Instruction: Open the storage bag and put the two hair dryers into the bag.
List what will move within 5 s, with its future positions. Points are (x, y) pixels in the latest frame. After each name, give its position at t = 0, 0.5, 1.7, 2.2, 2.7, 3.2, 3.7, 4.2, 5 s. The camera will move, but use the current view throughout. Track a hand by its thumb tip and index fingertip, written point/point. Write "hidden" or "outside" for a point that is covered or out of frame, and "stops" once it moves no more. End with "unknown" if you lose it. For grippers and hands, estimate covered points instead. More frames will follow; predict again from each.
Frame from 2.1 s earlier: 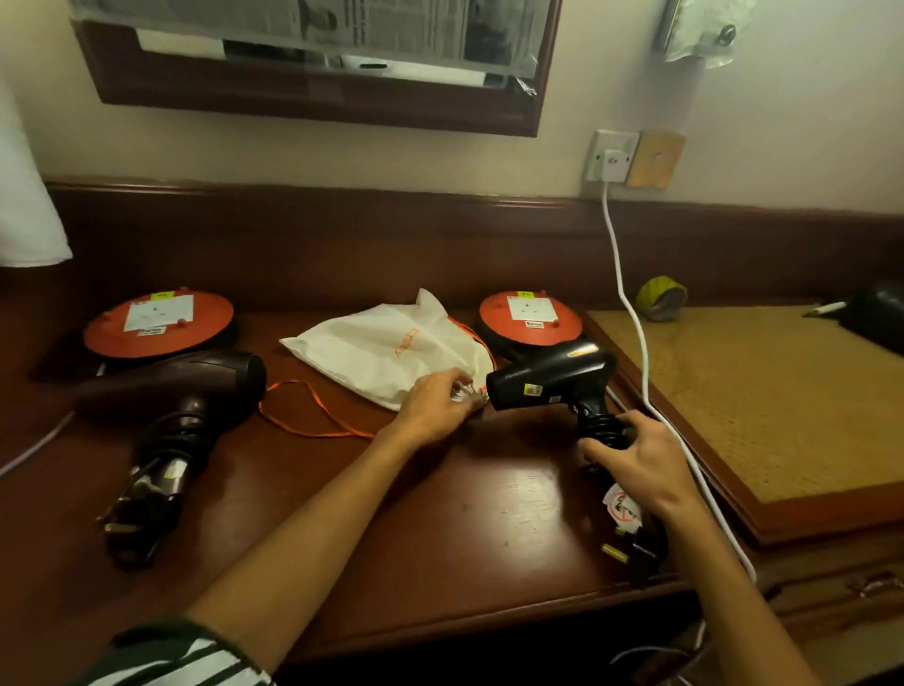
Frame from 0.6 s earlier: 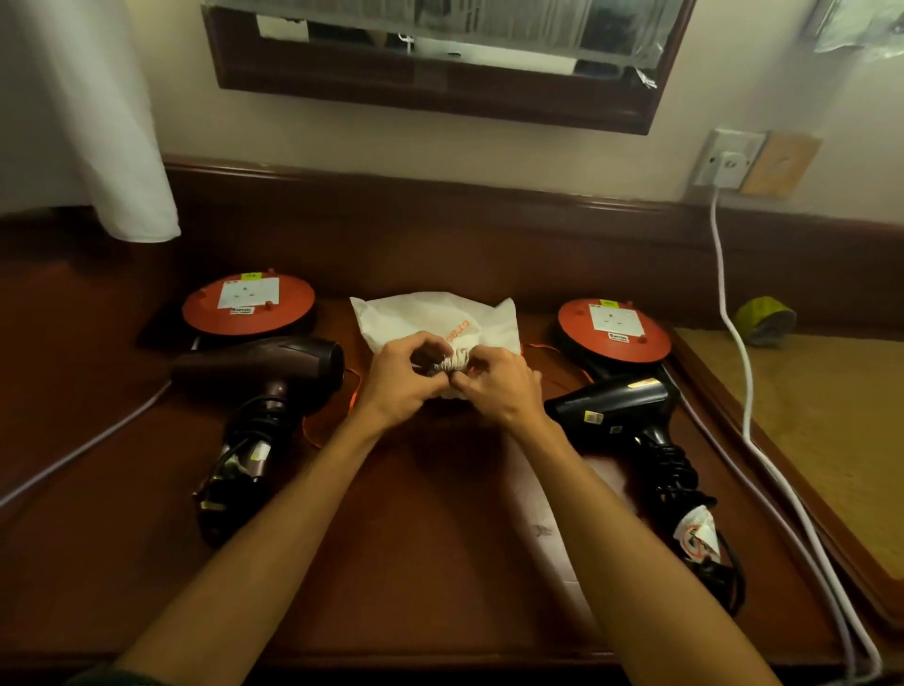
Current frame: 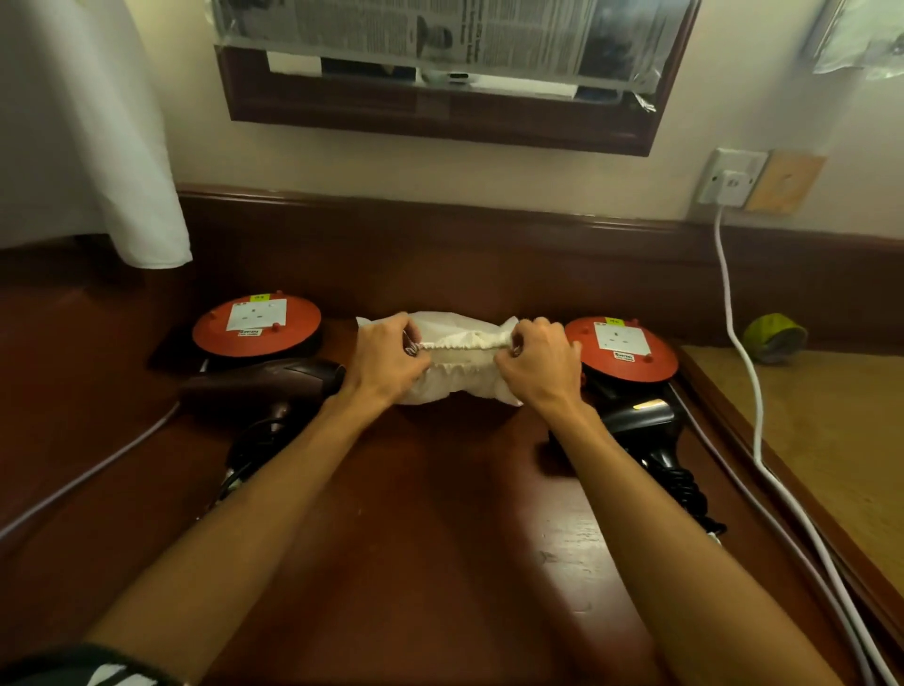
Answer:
white drawstring storage bag: (455, 361) (456, 357) (443, 367) (442, 371) (441, 392) (444, 404) (435, 401) (429, 409) (451, 438)
black hair dryer: (650, 441) (650, 441) (650, 441) (650, 441) (631, 502) (690, 544) (724, 544) (591, 655) (532, 470)
left hand: (422, 353)/(417, 343) (392, 323)/(388, 311) (339, 341)/(353, 336) (331, 357)/(337, 362) (490, 479)/(487, 440) (517, 453)/(503, 447) (500, 415)/(490, 414) (551, 395)/(541, 393) (558, 397)/(552, 392)
right hand: (505, 347)/(512, 355) (536, 327)/(538, 328) (552, 385)/(562, 383) (569, 385)/(572, 382) (604, 456)/(613, 440) (638, 527)/(676, 462) (672, 494)/(695, 457) (573, 562)/(573, 494) (497, 412)/(511, 413)

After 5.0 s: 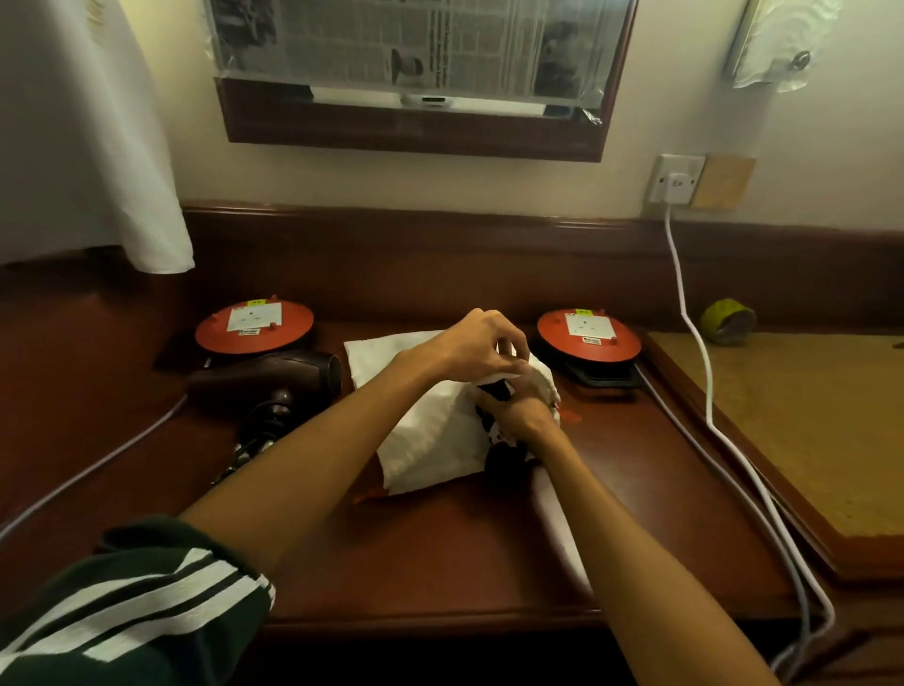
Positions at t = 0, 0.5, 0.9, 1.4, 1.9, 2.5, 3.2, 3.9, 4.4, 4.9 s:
white drawstring storage bag: (435, 410) (446, 396) (447, 386) (444, 389) (448, 388) (454, 386) (469, 389) (455, 390) (439, 416) (439, 416)
black hair dryer: (500, 417) (503, 408) (493, 418) (487, 420) (499, 410) (505, 428) (510, 432) (500, 440) stops
dark brown hair dryer: (275, 396) (275, 396) (275, 396) (275, 396) (275, 396) (275, 396) (275, 396) (275, 396) (254, 410) (264, 407)
left hand: (527, 368)/(522, 365) (543, 350)/(538, 349) (533, 360)/(531, 357) (528, 366)/(527, 365) (537, 363)/(535, 362) (519, 350)/(519, 349) (434, 387)/(426, 372) (493, 416)/(494, 413) (328, 383)/(326, 370) (264, 396)/(260, 392)
right hand: (475, 388)/(489, 391) (497, 402)/(512, 387) (517, 434)/(511, 405) (503, 452)/(491, 436) (508, 432)/(504, 384) (512, 418)/(507, 428) (526, 411)/(531, 412) (512, 429)/(507, 433) (321, 424)/(323, 432) (252, 412)/(283, 426)

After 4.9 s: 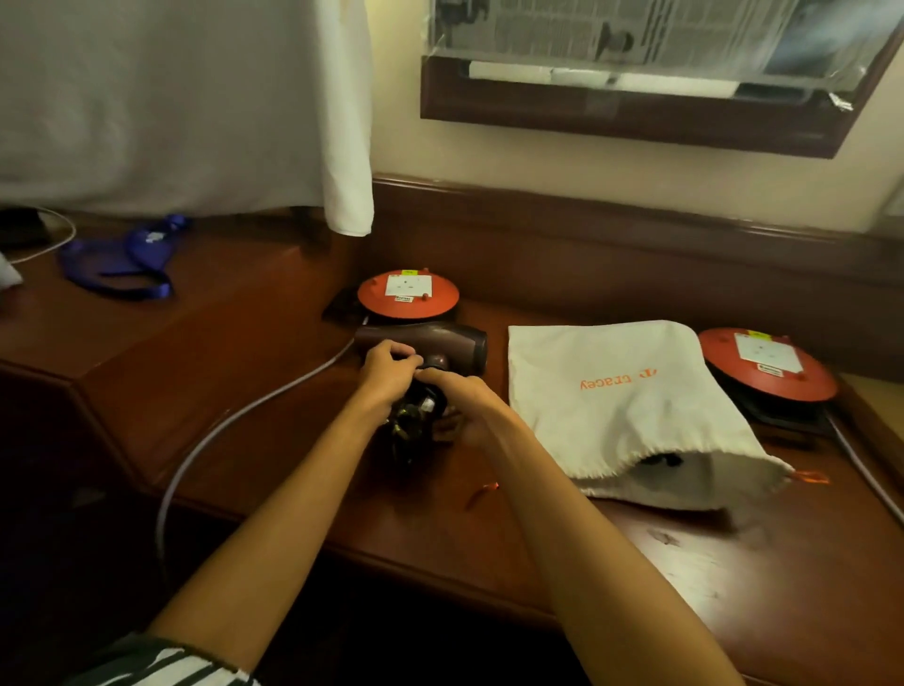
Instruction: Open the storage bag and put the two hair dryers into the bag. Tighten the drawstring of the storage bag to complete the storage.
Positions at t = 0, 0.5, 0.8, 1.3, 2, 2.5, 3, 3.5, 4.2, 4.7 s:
white drawstring storage bag: (629, 407) (629, 407) (629, 407) (640, 449) (720, 416) (713, 420) (722, 431) (700, 414) (656, 392) (642, 401)
dark brown hair dryer: (427, 371) (577, 349) (740, 393) (768, 477) (634, 408) (627, 436) (603, 439) (591, 445) (551, 436) (551, 436)
left hand: (417, 360)/(414, 356) (561, 346)/(559, 348) (658, 408)/(658, 403) (570, 393)/(568, 391) (627, 322)/(624, 316) (629, 368)/(623, 362) (651, 401)/(646, 396) (631, 399)/(627, 395) (562, 440)/(558, 408) (508, 443)/(506, 452)
right hand: (413, 373)/(431, 392) (549, 361)/(571, 352) (683, 416)/(709, 406) (733, 542)/(759, 467) (671, 509)/(657, 426) (637, 489)/(659, 480) (592, 418)/(594, 434) (579, 442)/(581, 444) (555, 454)/(581, 429) (686, 456)/(690, 466)

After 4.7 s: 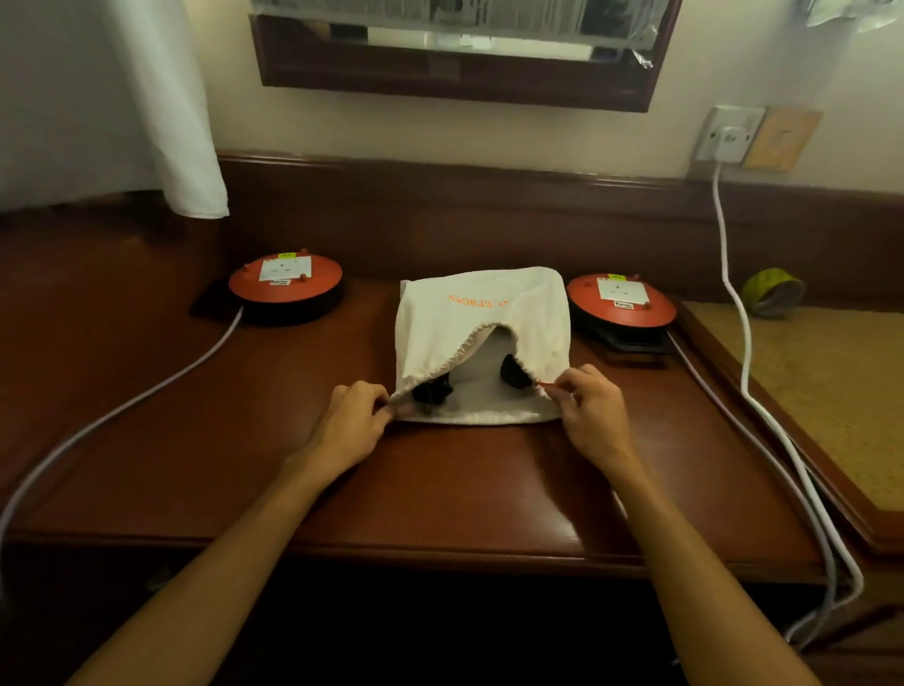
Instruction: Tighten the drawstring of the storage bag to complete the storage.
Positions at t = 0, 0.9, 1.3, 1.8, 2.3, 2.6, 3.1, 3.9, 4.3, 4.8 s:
white drawstring storage bag: (483, 337) (480, 340) (479, 335) (466, 250) (477, 252) (502, 294) (518, 283) (495, 272) (486, 260) (486, 262)
left hand: (395, 406)/(393, 415) (400, 393)/(381, 394) (393, 384)/(377, 414) (364, 134)/(358, 155) (305, 142)/(290, 149) (448, 213)/(435, 199) (479, 279)/(472, 258) (458, 227)/(453, 215) (429, 210)/(406, 217) (407, 214)/(398, 215)
right hand: (552, 388)/(557, 396) (578, 412)/(578, 412) (534, 409)/(547, 425) (597, 140)/(587, 162) (636, 128)/(629, 150) (593, 97)/(584, 120) (586, 61)/(580, 87) (530, 233)/(532, 234) (520, 198)/(533, 213) (530, 195)/(540, 212)

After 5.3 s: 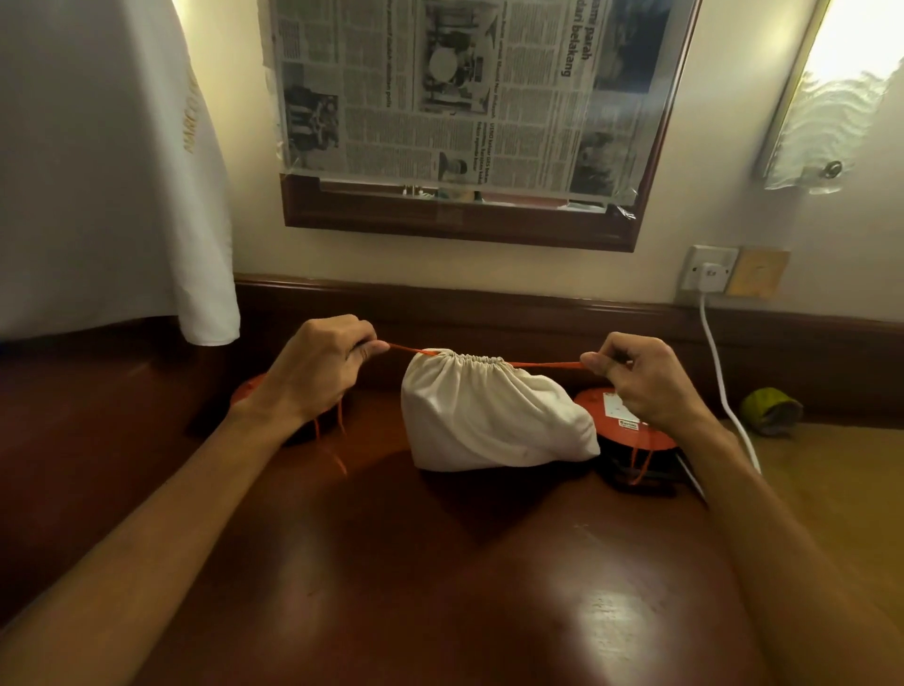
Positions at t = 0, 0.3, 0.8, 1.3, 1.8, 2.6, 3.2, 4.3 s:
white drawstring storage bag: (490, 414) (489, 416) (474, 436) (475, 439) (481, 426) (483, 436) (496, 465) (487, 475)
left hand: (382, 348)/(373, 348) (374, 330)/(367, 341) (426, 316)/(430, 335) (445, 405)/(436, 354) (458, 353)/(432, 380) (425, 353)/(398, 381) (420, 499)/(393, 503) (454, 453)/(435, 419)
right hand: (583, 357)/(599, 375) (576, 367)/(586, 380) (472, 426)/(459, 406) (484, 385)/(488, 397) (551, 356)/(553, 367) (582, 367)/(589, 383) (548, 482)/(556, 511) (533, 457)/(559, 424)

